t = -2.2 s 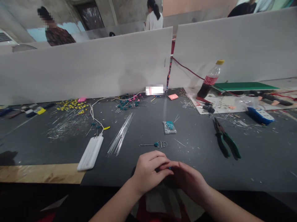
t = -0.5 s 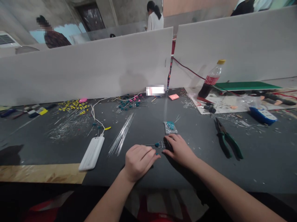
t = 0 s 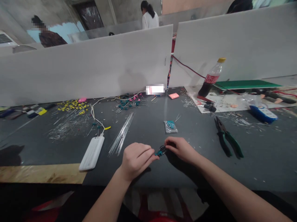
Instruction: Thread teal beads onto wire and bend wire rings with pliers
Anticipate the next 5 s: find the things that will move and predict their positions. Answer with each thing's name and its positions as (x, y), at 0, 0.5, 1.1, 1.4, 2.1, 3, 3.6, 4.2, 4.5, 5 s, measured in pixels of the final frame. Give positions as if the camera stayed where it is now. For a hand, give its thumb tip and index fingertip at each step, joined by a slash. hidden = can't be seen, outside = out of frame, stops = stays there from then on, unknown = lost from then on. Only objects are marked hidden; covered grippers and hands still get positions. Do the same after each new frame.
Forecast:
wire ornament with teal beads: (160, 154) (174, 178) (176, 184) (176, 184) (175, 183) (173, 182) (176, 178) (160, 157) (154, 145) (147, 136)
short thin metal pin: hidden hidden hidden hidden hidden hidden hidden hidden (187, 144) (173, 157)
left hand: (156, 156)/(155, 153) (178, 189)/(170, 176) (181, 197)/(169, 179) (181, 197)/(166, 180) (180, 191)/(166, 179) (176, 192)/(167, 179) (172, 162)/(169, 151) (157, 148)/(153, 147) (148, 141)/(144, 137) (143, 141)/(141, 140)
right hand: (166, 147)/(165, 148) (169, 162)/(167, 163) (168, 167)/(167, 170) (167, 168)/(167, 170) (167, 167)/(166, 168) (166, 166)/(165, 167) (169, 163)/(169, 154) (183, 137)/(183, 141) (187, 145)/(184, 142) (177, 160)/(173, 160)

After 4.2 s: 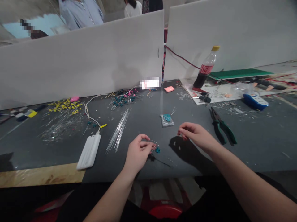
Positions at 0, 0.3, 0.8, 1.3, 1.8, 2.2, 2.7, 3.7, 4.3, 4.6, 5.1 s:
wire ornament with teal beads: (157, 150) (151, 139) (144, 131) (145, 131) (153, 135) (162, 146) (162, 149) (164, 163) stops
short thin metal pin: hidden (183, 135) (170, 149) (175, 148) (181, 146) (189, 144) (179, 149) (184, 163) (185, 164) (184, 164) (185, 162)
left hand: (154, 141)/(149, 141) (145, 135)/(140, 132) (140, 136)/(137, 135) (141, 136)/(139, 135) (149, 140)/(147, 138) (158, 152)/(157, 144) (163, 154)/(158, 152) (170, 166)/(164, 160) stops
right hand: (179, 129)/(179, 133) (184, 137)/(180, 134) (174, 151)/(171, 152) (168, 169)/(164, 160) (171, 186)/(164, 186) (186, 146)/(190, 148) (180, 149)/(186, 152) (182, 162)/(188, 167) (181, 165)/(186, 170) (180, 164)/(186, 169) (180, 162)/(186, 166)

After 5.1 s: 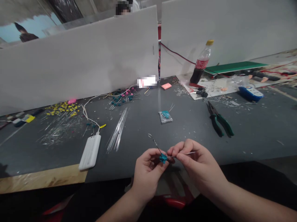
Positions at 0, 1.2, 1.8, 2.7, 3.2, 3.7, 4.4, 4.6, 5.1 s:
wire ornament with teal beads: (163, 158) (163, 158) (164, 159) (164, 159) (163, 159) (164, 159) (165, 153) (166, 151) (163, 150)
short thin metal pin: (183, 154) (183, 154) (183, 154) (182, 155) (182, 154) (183, 155) (192, 141) (193, 132) (181, 128)
left hand: (170, 161)/(165, 156) (169, 162)/(164, 155) (170, 162)/(165, 156) (170, 162)/(164, 156) (170, 162)/(165, 156) (170, 163)/(165, 157) (170, 158)/(165, 151) (170, 156)/(164, 148) (164, 155)/(160, 146)
right hand: (178, 154)/(183, 158) (177, 155)/(184, 159) (177, 155)/(184, 158) (178, 156)/(184, 159) (178, 155)/(184, 159) (178, 156)/(184, 159) (190, 140)/(197, 145) (192, 129)/(198, 133) (179, 129)/(180, 128)

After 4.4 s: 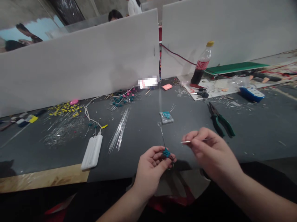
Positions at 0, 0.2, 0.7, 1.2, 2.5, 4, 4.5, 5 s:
wire ornament with teal beads: (167, 152) (167, 151) (164, 150) (151, 142) hidden hidden hidden hidden
short thin metal pin: (194, 141) (194, 132) (182, 128) (181, 129) hidden hidden hidden hidden
left hand: (171, 158)/(166, 151) (172, 156)/(166, 148) (165, 155)/(162, 146) (147, 145)/(148, 139) unknown
right hand: (191, 140)/(198, 145) (193, 129)/(199, 133) (180, 129)/(181, 128) (182, 130)/(178, 130) (170, 134)/(167, 137) (179, 122)/(176, 123) (183, 117)/(181, 119) (169, 128)/(167, 121)

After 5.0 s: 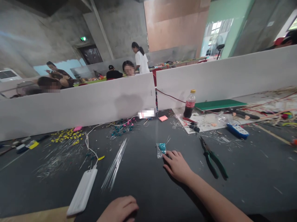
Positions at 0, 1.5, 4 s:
long thin silver wire: hidden (114, 162) (165, 174)
right hand: (164, 165)/(162, 157) (162, 166)/(160, 157) (161, 174)/(159, 178)

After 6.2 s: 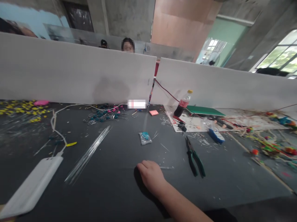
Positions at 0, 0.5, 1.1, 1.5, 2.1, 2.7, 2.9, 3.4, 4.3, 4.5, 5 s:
long thin silver wire: (148, 168) (152, 162) (140, 171) (139, 179) (141, 177) (140, 183) (141, 182) (143, 182) (140, 185) stops
right hand: (144, 168)/(141, 172) (144, 165)/(142, 168) (150, 165)/(151, 172) (146, 172)/(146, 179) (142, 171)/(143, 182) (142, 177)/(146, 186) (148, 178)/(145, 182) (146, 179)/(147, 187) (145, 178)/(145, 191) (144, 182)/(148, 194) (144, 179)/(143, 189)

